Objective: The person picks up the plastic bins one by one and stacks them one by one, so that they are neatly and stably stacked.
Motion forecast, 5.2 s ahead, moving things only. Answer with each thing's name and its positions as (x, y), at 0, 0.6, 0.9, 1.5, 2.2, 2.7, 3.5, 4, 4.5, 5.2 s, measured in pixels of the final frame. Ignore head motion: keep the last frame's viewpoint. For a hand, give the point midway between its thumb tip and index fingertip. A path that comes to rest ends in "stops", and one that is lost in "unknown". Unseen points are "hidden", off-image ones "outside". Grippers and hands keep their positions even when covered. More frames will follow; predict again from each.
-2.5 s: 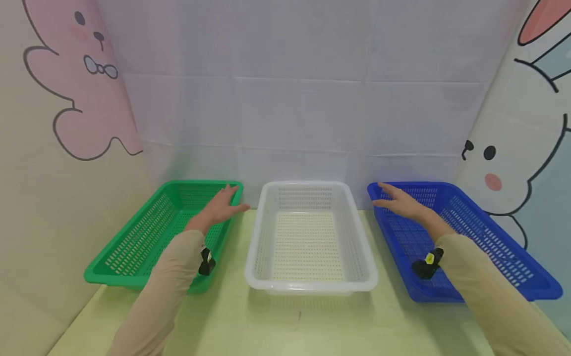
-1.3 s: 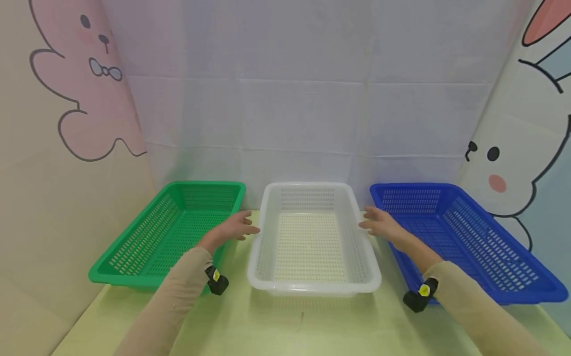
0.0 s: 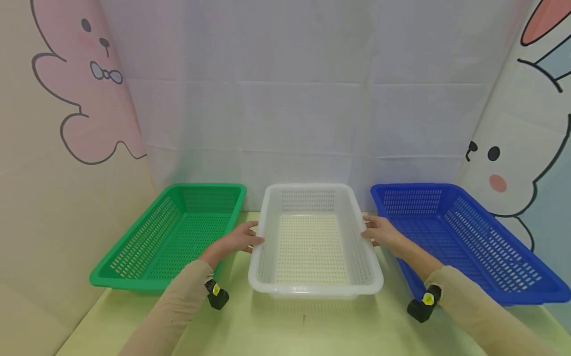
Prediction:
white plastic basket: (312, 243) (309, 244) (302, 237) (282, 215) (253, 205) (229, 202) (198, 204) (186, 209) (182, 221) (184, 228)
left hand: (261, 231) (258, 233) (250, 224) (226, 202) (192, 188) (169, 181) (136, 179) unknown
right hand: (360, 226) (358, 226) (352, 219) (339, 203) (312, 192) (288, 190) (251, 191) (239, 200) (231, 204) (232, 214)

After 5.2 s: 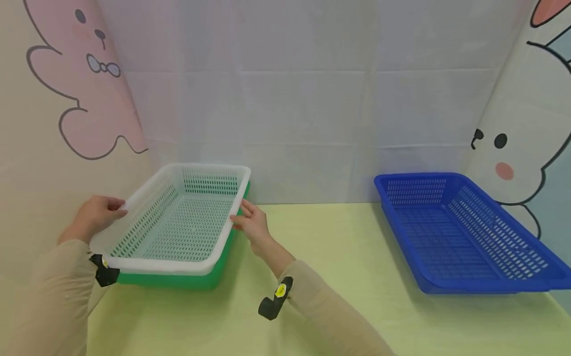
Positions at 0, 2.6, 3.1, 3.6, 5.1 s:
white plastic basket: (186, 222) (196, 235) (206, 234) (218, 234) (253, 232)
green plastic basket: (168, 280) (184, 283) (194, 283) (205, 286) (244, 280)
right hand: (234, 207) (241, 225) (252, 225) (264, 223) (301, 220)

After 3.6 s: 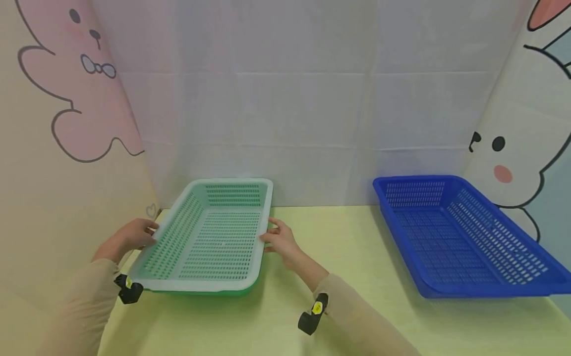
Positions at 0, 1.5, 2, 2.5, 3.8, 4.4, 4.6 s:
white plastic basket: (215, 238) (251, 236) (258, 235) stops
green plastic basket: (202, 294) (242, 288) (251, 288) (252, 287) (265, 285) stops
left hand: (154, 235) (194, 233) (202, 233) (203, 232) (227, 206) (280, 195) (301, 197)
right hand: (262, 227) (300, 223) (307, 224) (308, 223) (331, 223) (362, 199) (383, 194)

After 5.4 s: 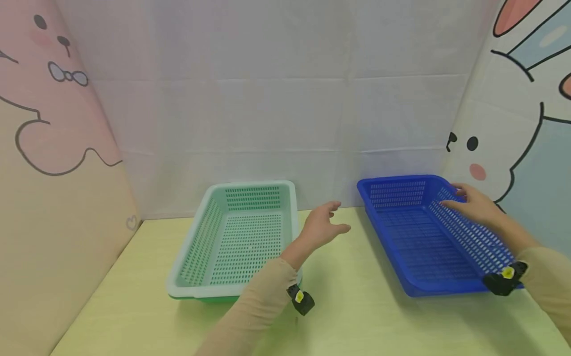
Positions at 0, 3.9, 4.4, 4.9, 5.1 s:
blue plastic basket: (429, 235) (416, 227) (401, 221) (384, 218) (378, 217)
left hand: (344, 214) (369, 237) (353, 229) (334, 221) (327, 219)

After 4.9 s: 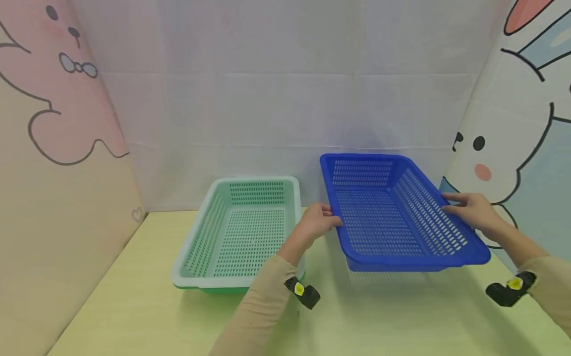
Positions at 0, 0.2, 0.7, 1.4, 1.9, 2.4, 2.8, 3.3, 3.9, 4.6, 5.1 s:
blue plastic basket: (387, 216) (381, 215) (368, 211) (354, 205) (341, 200) (328, 198) (310, 197) (313, 197) (286, 200) (279, 210) (275, 218)
left hand: (337, 218) (330, 216) (310, 209) (292, 204) (278, 200) (263, 199) (245, 199) (242, 198) (214, 199) (209, 209) (206, 220)
right hand: (442, 203) (437, 198) (427, 195) (414, 187) (402, 182) (388, 181) (373, 182) (371, 182) (345, 185) (336, 195) (328, 203)

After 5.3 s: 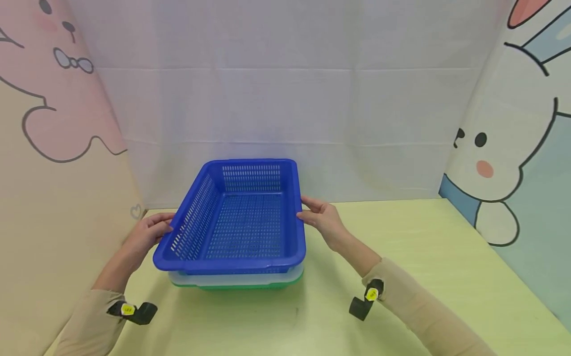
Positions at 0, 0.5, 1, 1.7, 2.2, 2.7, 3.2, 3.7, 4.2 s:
white plastic basket: (237, 279) (237, 279) (237, 279) (237, 279) (237, 279) (237, 279) (233, 283) (244, 285) (272, 285)
green plastic basket: (239, 287) (239, 287) (239, 287) (239, 287) (239, 287) (239, 287) (238, 287) (249, 289) (274, 288)
blue plastic basket: (243, 220) (243, 222) (246, 227) (246, 229) (246, 230) (246, 231) (246, 231) (256, 231) (277, 232)
left hand: (174, 221) (174, 222) (180, 227) (180, 230) (180, 232) (186, 227) (188, 227) (197, 227) (218, 228)
right hand: (297, 205) (296, 209) (298, 215) (296, 218) (298, 221) (298, 216) (297, 217) (306, 218) (326, 218)

